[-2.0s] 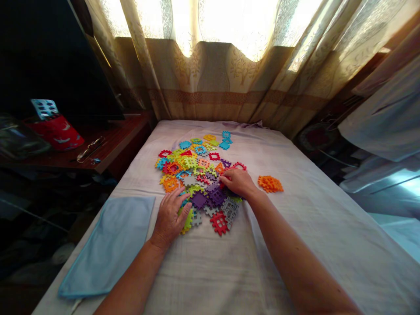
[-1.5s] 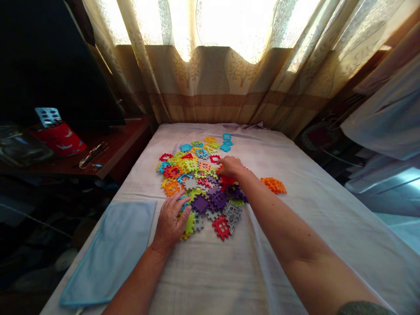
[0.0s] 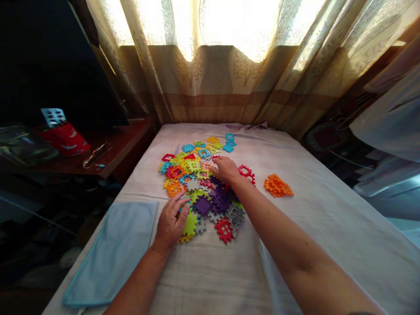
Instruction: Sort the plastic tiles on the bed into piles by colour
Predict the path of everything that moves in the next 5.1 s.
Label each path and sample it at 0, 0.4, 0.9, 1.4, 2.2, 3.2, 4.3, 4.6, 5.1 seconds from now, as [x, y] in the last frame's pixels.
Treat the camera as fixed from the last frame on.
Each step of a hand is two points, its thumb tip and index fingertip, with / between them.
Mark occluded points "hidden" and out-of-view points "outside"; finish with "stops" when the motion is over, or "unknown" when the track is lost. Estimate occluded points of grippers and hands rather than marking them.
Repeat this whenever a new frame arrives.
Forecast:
orange window tile: [206, 166] [208, 165] [258, 171] [273, 181] hidden hidden hidden hidden hidden
orange plastic tile: [173, 187] [173, 187] [173, 187] [173, 187] [173, 187] [175, 187] [237, 177] [250, 179] [272, 181]
left hand: [187, 206]/[190, 201] [187, 206]/[190, 201] [186, 205]/[189, 200] [186, 205]/[187, 199] [164, 196]/[164, 188] [167, 196]/[167, 189] [170, 196]/[170, 189] [174, 198]/[172, 189] [177, 199]/[179, 190]
right hand: [211, 168]/[211, 163] [208, 167]/[210, 163] [263, 167]/[263, 169] [278, 178]/[276, 178] [184, 193]/[181, 190] [182, 186]/[191, 181] [242, 175]/[240, 173] unknown

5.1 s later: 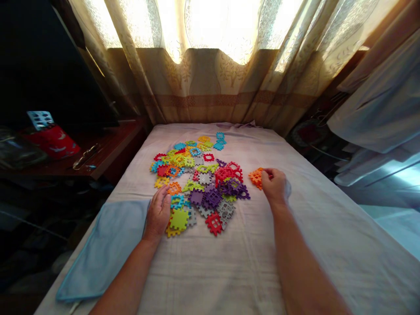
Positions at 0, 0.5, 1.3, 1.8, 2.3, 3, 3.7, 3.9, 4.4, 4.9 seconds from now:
orange frame tile: [174, 187] [171, 190] [244, 163] [264, 175] hidden hidden hidden hidden hidden hidden
orange ring tile: [175, 171] [175, 171] [175, 171] [175, 171] [175, 171] [172, 172] [253, 170] [263, 178] hidden hidden
orange frame tile: hidden hidden hidden hidden [166, 219] [166, 219] [166, 219] [166, 219] [164, 219] [159, 206]
left hand: [168, 196]/[170, 188] [162, 195]/[165, 186] [165, 195]/[164, 186] [165, 194]/[164, 186] [161, 194]/[162, 186] [155, 194]/[156, 186] [157, 192]/[157, 185] [157, 194]/[157, 186] [168, 225]/[168, 207] [159, 214]/[159, 196]
right hand: [262, 173]/[261, 172] [176, 188]/[176, 180] [249, 165]/[251, 167] [271, 175]/[273, 176] [263, 172]/[258, 169] [173, 177]/[172, 169] [259, 171]/[251, 171] [276, 181]/[269, 180] [273, 184]/[272, 178] [274, 187]/[271, 179]

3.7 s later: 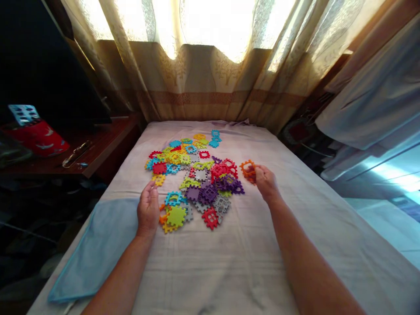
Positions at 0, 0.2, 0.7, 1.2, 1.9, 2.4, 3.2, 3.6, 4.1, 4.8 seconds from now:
orange ring tile: [247, 166] [257, 173] hidden hidden hidden hidden hidden hidden hidden hidden
orange frame tile: [163, 214] [163, 214] [161, 215] [156, 202] [236, 188] [259, 176] hidden hidden hidden hidden
pile of orange tiles: [250, 174] [250, 174] [250, 174] [250, 174] [250, 174] [254, 175] [274, 162] [278, 154] [273, 157] [273, 157]
left hand: [154, 189]/[153, 182] [153, 191]/[153, 183] [165, 221]/[165, 203] [156, 211]/[156, 193] [233, 198]/[234, 174] [178, 196]/[177, 183] [173, 196]/[172, 185] [169, 195]/[166, 185] [171, 194]/[167, 185] [198, 199]/[192, 180]
right hand: [253, 167]/[245, 168] [269, 176]/[263, 175] [267, 180]/[266, 174] [267, 182]/[265, 175] [237, 186]/[233, 178] [260, 175]/[258, 169] [254, 167]/[252, 166] [259, 156]/[258, 155] [254, 156]/[257, 150] [217, 168]/[215, 165]

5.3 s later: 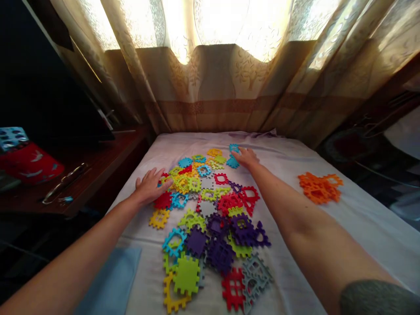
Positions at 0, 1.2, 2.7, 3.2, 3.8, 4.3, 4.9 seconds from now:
heap of mixed-colour tiles: [203, 210] [207, 222] [206, 218] stops
purple window tile: hidden hidden [303, 236] [305, 239] [309, 244] stops
purple frame tile: hidden hidden [250, 231] [250, 231] [250, 233] [310, 225] [326, 243]
left hand: [169, 180]/[163, 170] [212, 296]/[214, 245] [178, 259]/[177, 237] stops
right hand: [231, 151]/[238, 148] [240, 286]/[234, 236] [320, 236]/[312, 230] [275, 230]/[272, 220] [245, 238]/[250, 221] [296, 228]/[298, 213] [309, 234]/[311, 225]

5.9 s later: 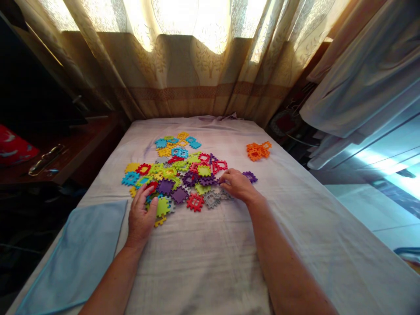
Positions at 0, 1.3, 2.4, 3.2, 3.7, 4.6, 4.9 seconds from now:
purple plastic tile: [213, 158] [214, 158] [261, 167] [242, 171] [243, 173] [243, 173] hidden
purple openwork tile: hidden [207, 178] [207, 178] [207, 178] [207, 178] [212, 173] [237, 171]
right hand: [223, 184]/[219, 184] [217, 160]/[218, 161] [264, 168]/[261, 166] [241, 175]/[241, 171] [211, 181]/[211, 178] [211, 178]/[213, 174] [237, 175]/[236, 169]

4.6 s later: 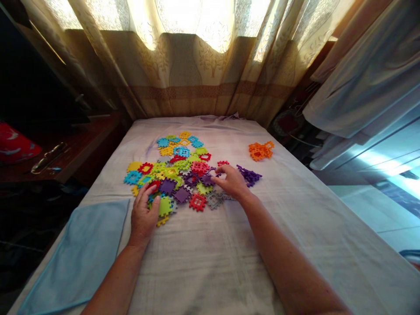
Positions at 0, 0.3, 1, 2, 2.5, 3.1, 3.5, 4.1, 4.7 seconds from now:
purple openwork tile: [214, 173] [239, 171] [245, 174] hidden hidden hidden hidden hidden hidden
solid purple tile: hidden [208, 181] [208, 180] [240, 176] [240, 175] [242, 176] hidden hidden hidden
purple lattice tile: hidden hidden hidden [192, 180] [192, 180] [189, 182] [200, 173] [247, 178] [242, 179]
right hand: [214, 178]/[215, 174] [240, 175]/[239, 169] [206, 181]/[213, 181] [242, 185]/[243, 175] [240, 185]/[240, 179] [195, 179]/[201, 178] [207, 172]/[207, 173] [255, 180]/[254, 178] [245, 182]/[237, 179]

